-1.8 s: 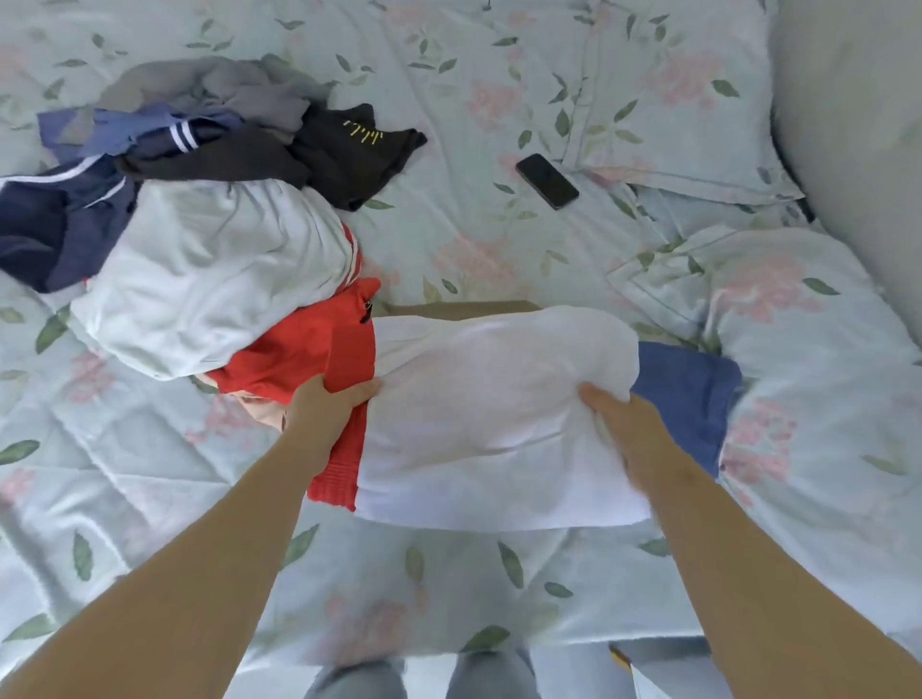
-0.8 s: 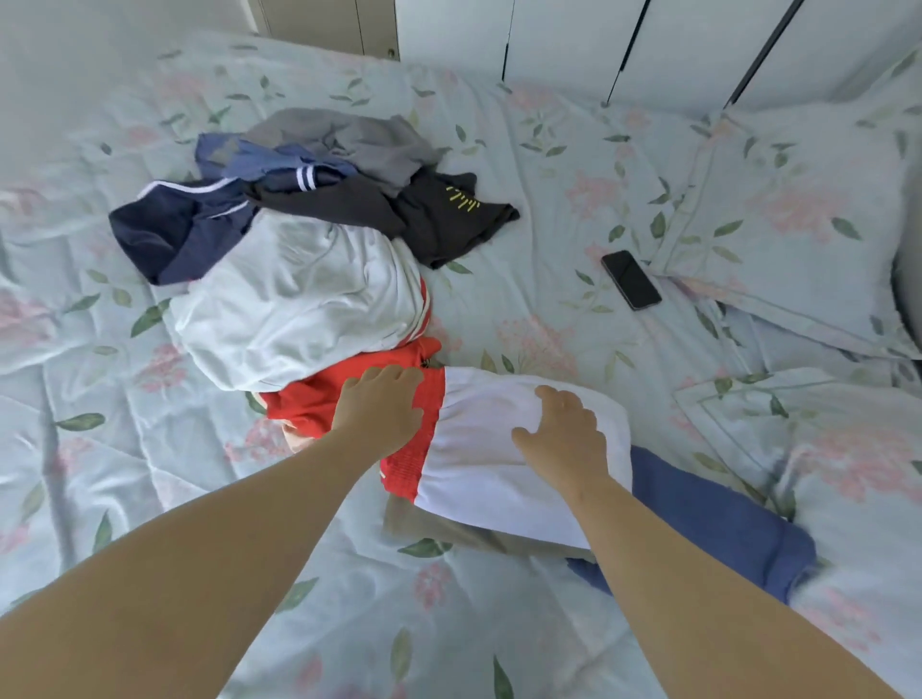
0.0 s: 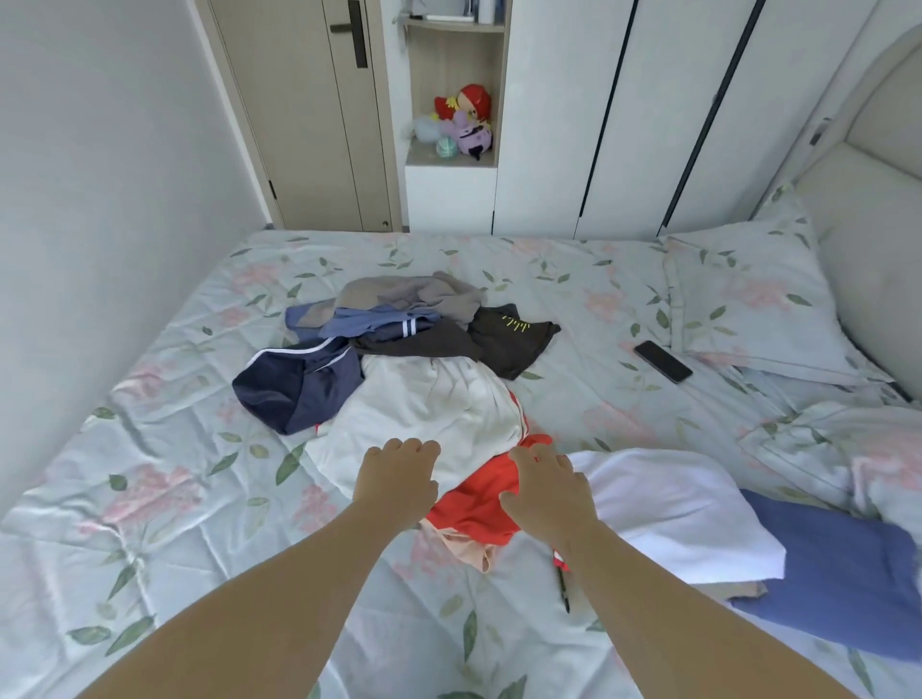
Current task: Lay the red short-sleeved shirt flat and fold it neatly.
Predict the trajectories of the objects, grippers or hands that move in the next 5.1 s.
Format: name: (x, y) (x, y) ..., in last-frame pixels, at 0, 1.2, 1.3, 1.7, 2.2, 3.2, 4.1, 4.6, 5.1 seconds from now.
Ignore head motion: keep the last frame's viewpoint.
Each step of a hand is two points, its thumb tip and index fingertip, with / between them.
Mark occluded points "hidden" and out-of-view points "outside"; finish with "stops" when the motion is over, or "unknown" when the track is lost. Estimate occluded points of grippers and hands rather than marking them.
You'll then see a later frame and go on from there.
red short-sleeved polo shirt: (478, 499) (478, 499) (478, 499) (499, 480) (420, 461) (303, 525) (315, 519) (293, 514) (332, 516)
left hand: (431, 467)/(432, 443) (358, 516)/(364, 504) (370, 515)/(378, 499) (405, 516)/(401, 480) (398, 448)/(402, 413) (279, 351)/(296, 363) (303, 412)/(278, 438) (248, 366)/(259, 388) (309, 391)/(304, 406)
right hand: (507, 485)/(510, 449) (433, 529)/(442, 508) (443, 526)/(453, 501) (450, 500)/(454, 503) (444, 410)/(438, 420) (323, 403)/(341, 372) (313, 390)/(300, 402) (320, 416)/(326, 433) (349, 382)/(335, 403)

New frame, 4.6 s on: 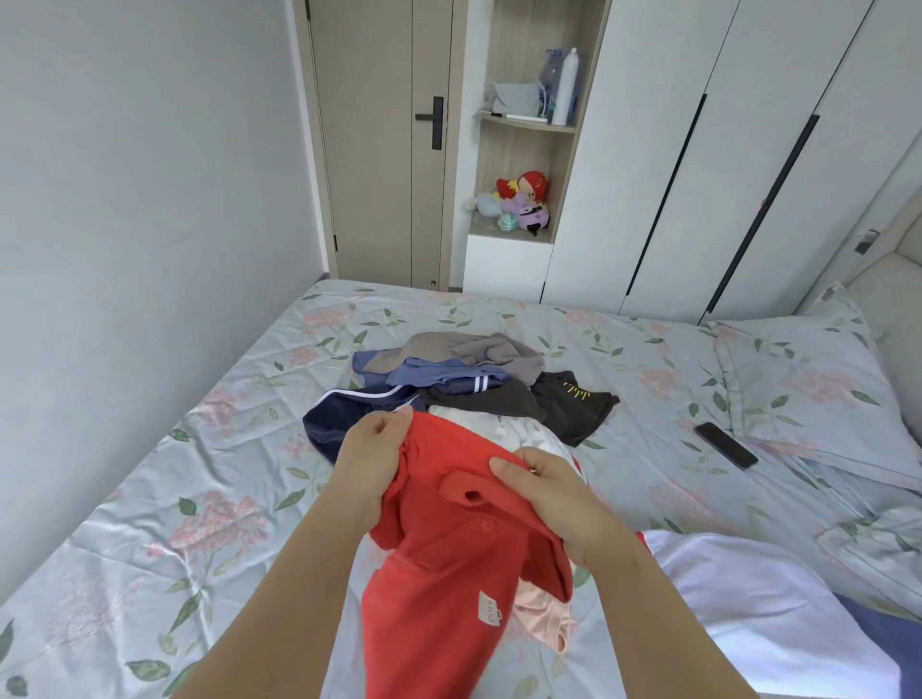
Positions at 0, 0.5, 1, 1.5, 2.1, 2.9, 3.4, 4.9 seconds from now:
red short-sleeved polo shirt: (454, 555) (498, 561) (468, 523) (436, 503) (391, 538) outside outside outside
left hand: (411, 404)/(418, 426) (482, 433)/(480, 448) (405, 369)/(400, 398) (371, 392)/(369, 396) (294, 374)/(289, 402) (224, 555)/(202, 588) (316, 576)/(314, 587) (351, 602)/(344, 564)
right hand: (486, 459)/(488, 476) (508, 429)/(493, 448) (527, 459)/(528, 456) (535, 422)/(544, 434) (519, 424)/(516, 448) (474, 578)/(478, 594) (451, 595)/(456, 594) (418, 607)/(429, 576)

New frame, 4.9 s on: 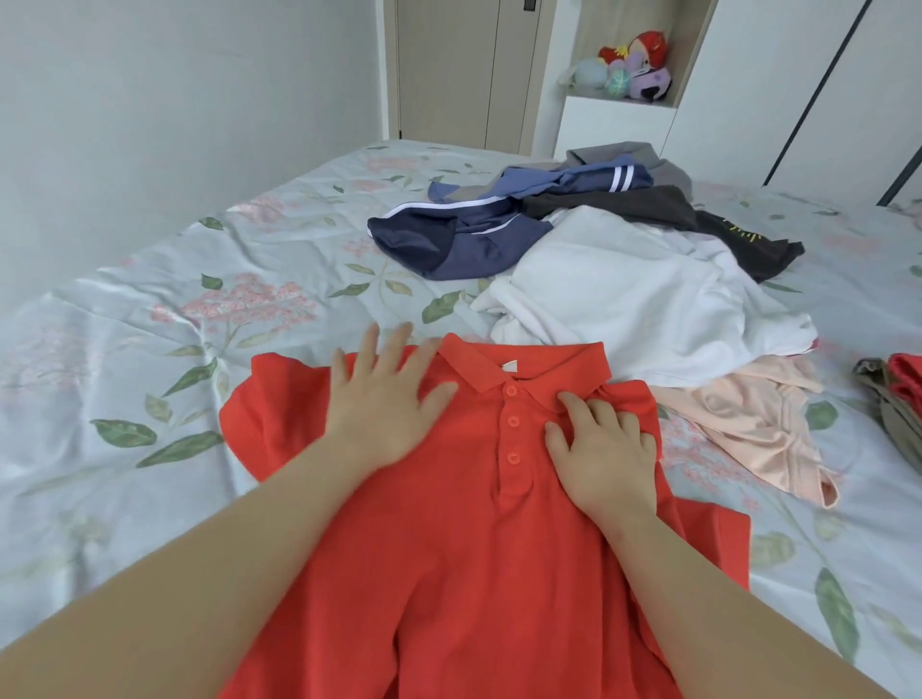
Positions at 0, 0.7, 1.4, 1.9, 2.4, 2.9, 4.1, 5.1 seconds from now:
red short-sleeved polo shirt: (483, 548) (516, 569) (536, 586) (531, 566) (500, 587) (492, 561) outside outside
left hand: (446, 383)/(432, 337) (489, 482)/(462, 425) (486, 482)/(465, 428) (488, 475)/(470, 420) (416, 444)/(447, 432) (284, 431)/(271, 435) outside/(261, 649) outside
right hand: (550, 418)/(564, 383) (765, 479)/(782, 488) (855, 577)/(871, 523) (612, 384)/(612, 386) (515, 473)/(528, 425) (503, 477)/(522, 428) outside outside

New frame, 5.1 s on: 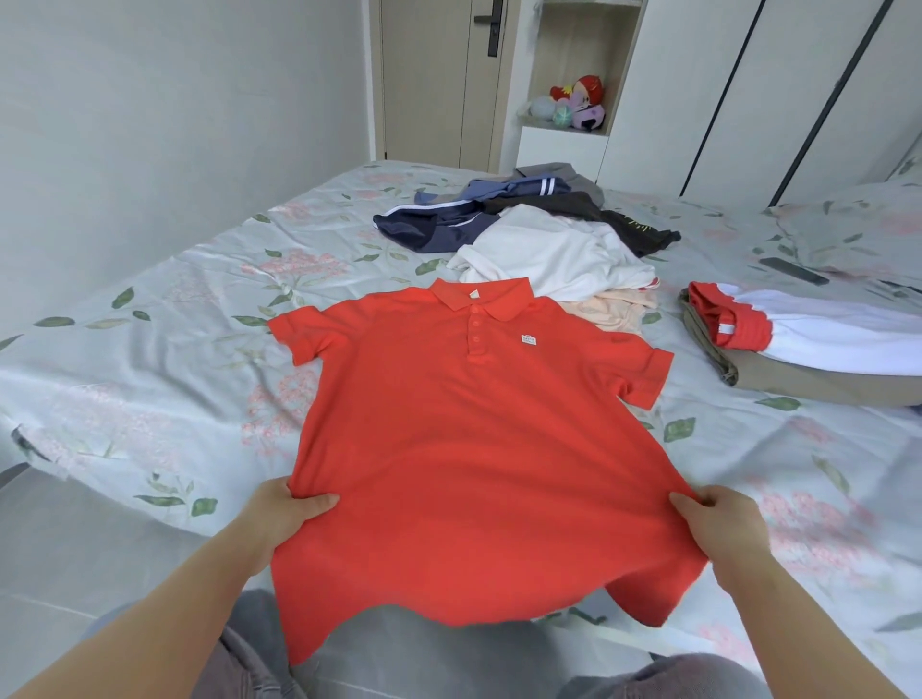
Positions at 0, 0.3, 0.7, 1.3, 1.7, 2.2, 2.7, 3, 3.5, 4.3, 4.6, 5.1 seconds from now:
red short-sleeved polo shirt: (483, 447) (483, 442) (472, 439) (455, 412) (453, 399) (460, 410) (476, 409) (478, 412) (468, 411) (473, 403) (471, 401) (436, 394)
left hand: (341, 499)/(331, 491) (342, 467)/(333, 466) (322, 422)/(314, 446) (334, 326)/(322, 350) (339, 301)/(328, 300) (435, 359)/(408, 341) (468, 367)/(451, 345) (466, 369)/(450, 346) (466, 370)/(450, 347) (588, 355)/(559, 360) (560, 352)/(553, 349) (434, 293)/(442, 296)
right hand: (671, 497)/(676, 510) (673, 496)/(675, 503) (552, 461)/(551, 439) (469, 380)/(478, 359) (468, 379)/(478, 356) (475, 376)/(479, 365) (623, 383)/(651, 397) (621, 387)/(625, 405) (547, 381)/(542, 367) (589, 418)/(599, 413) (584, 417)/(594, 414) (445, 353)/(458, 353)

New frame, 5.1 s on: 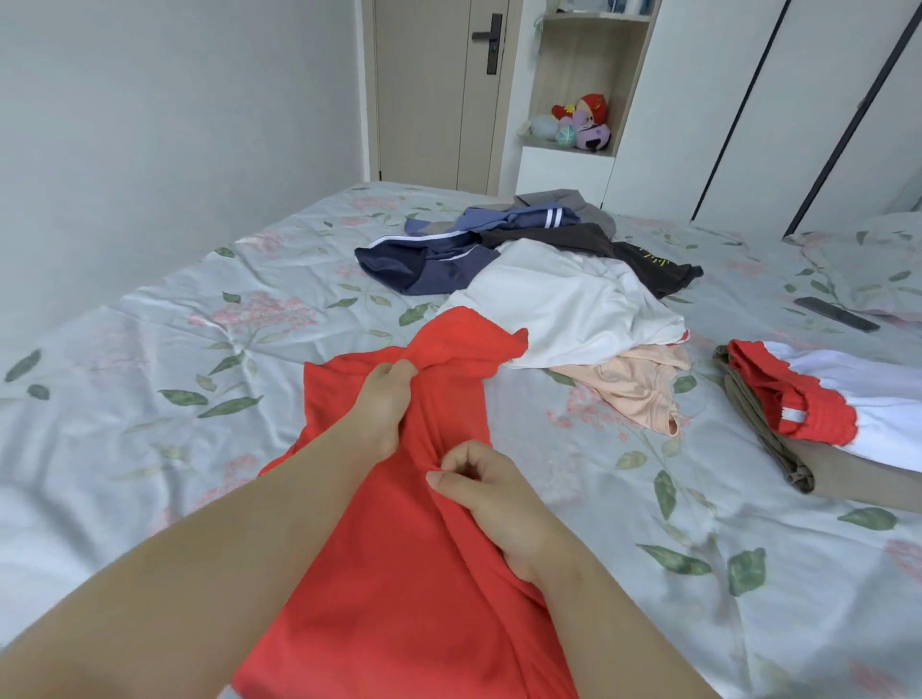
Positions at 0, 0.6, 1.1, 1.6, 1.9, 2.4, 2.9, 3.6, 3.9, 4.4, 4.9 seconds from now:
red short-sleeved polo shirt: (411, 526) (371, 510) (352, 554) (339, 567) (349, 569) (369, 541) (381, 486) (386, 479) (370, 490) (354, 580) (345, 611)
left hand: (413, 369)/(424, 372) (309, 402)/(300, 408) (304, 483)/(299, 471) (224, 533)/(210, 553) (246, 512)/(235, 541) (321, 434)/(297, 440) (331, 363)/(336, 368) (328, 350)/(314, 363) (328, 407)/(309, 429) (271, 566)/(230, 575) (239, 628)/(241, 628)
right hand: (423, 474)/(441, 481) (334, 549)/(356, 527) (328, 647)/(341, 664) (433, 584)/(451, 548) (450, 566)/(459, 584) (437, 482)/(445, 489) (443, 335)/(474, 325) (454, 324)/(472, 334) (423, 407)/(426, 418) (428, 590)/(419, 581) (427, 605)/(434, 616)

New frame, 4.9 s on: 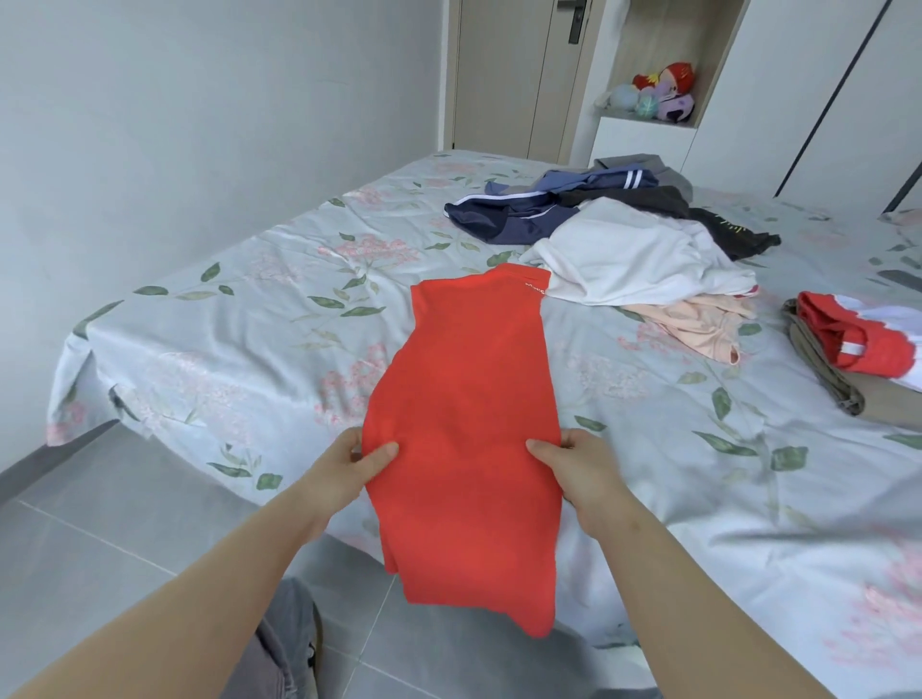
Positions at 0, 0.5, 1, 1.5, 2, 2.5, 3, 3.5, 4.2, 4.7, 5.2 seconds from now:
red short-sleeved polo shirt: (465, 440) (461, 435) (470, 436) (477, 396) (478, 373) (518, 416) (524, 398) (507, 371) (508, 371) (512, 365) (512, 388)
left hand: (394, 439)/(391, 444) (398, 451)/(398, 443) (402, 426)/(412, 400) (402, 351)/(406, 327) (438, 335)/(424, 326) (463, 390)/(462, 383) (442, 365)/(444, 393) (440, 309)/(434, 317) (450, 363)/(437, 379) (449, 421)/(434, 410) (445, 370)/(431, 384)
right hand: (527, 441)/(530, 453) (522, 467)/(520, 458) (553, 445)/(548, 439) (571, 357)/(561, 355) (533, 342)/(533, 338) (579, 423)/(578, 407) (606, 394)/(605, 408) (573, 330)/(573, 333) (565, 372)/(571, 381) (576, 421)/(583, 436) (582, 399)/(584, 414)

